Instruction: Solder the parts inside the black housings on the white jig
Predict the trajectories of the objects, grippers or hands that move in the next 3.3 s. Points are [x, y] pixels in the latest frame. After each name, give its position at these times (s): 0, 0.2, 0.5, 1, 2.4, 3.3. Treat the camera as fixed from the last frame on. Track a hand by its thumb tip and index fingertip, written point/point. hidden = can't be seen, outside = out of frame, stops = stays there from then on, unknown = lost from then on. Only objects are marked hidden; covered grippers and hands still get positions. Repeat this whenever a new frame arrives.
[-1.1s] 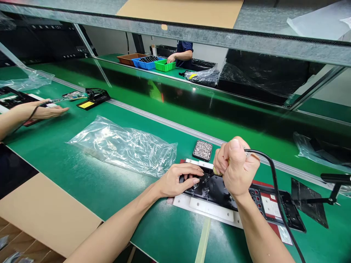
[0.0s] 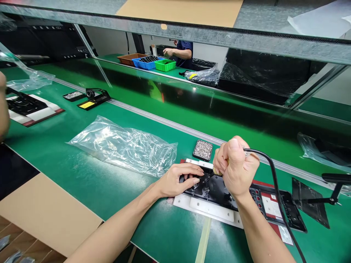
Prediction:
right hand: [231, 137]/[230, 161] [231, 137]/[230, 160] [231, 137]/[229, 160] [236, 136]/[232, 159] [226, 141]/[222, 157] [226, 141]/[223, 159]

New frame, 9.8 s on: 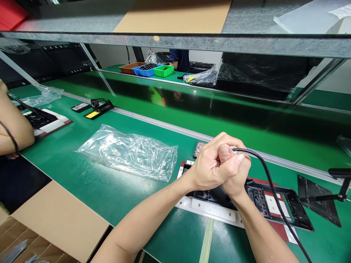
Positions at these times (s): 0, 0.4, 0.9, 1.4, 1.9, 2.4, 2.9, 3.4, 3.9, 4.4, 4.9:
yellow-handled soldering iron with black cord: [222, 166] [222, 166] [221, 166] [222, 166] [222, 167] [222, 168] [216, 169] [212, 170] stops
left hand: [245, 157]/[244, 153] [245, 157]/[245, 153] [245, 157]/[244, 153] [246, 158]/[244, 154] [246, 158]/[245, 155] [250, 169]/[245, 132] [200, 177]/[203, 176] [198, 181]/[203, 182] stops
right hand: [217, 146]/[226, 165] [218, 146]/[227, 164] [222, 145]/[227, 165] [217, 146]/[224, 160] [217, 147]/[224, 164] [224, 146]/[223, 165] [226, 144]/[222, 162] [229, 143]/[225, 163] stops

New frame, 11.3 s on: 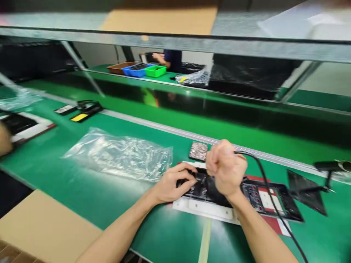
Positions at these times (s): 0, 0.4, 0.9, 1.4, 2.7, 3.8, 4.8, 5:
yellow-handled soldering iron with black cord: [213, 169] [204, 169] stops
right hand: [218, 147]/[211, 161] [218, 143]/[215, 162] [219, 143]/[214, 162] [217, 143]/[214, 163] [218, 143]/[215, 163] [220, 143]/[215, 163] [220, 146]/[216, 165] [215, 147]/[216, 168]

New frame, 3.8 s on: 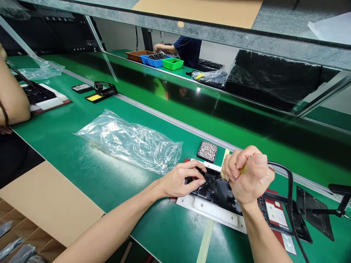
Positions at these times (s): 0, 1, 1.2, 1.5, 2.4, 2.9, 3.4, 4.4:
yellow-handled soldering iron with black cord: [227, 174] [228, 174] [228, 174] [228, 174] [237, 173] [233, 173] [226, 174] [226, 174]
right hand: [257, 149]/[241, 169] [257, 151]/[242, 171] [249, 152]/[242, 174] [237, 155]/[240, 175] [266, 152]/[270, 179] [260, 146]/[261, 174] [246, 151]/[244, 179] [246, 154]/[243, 180]

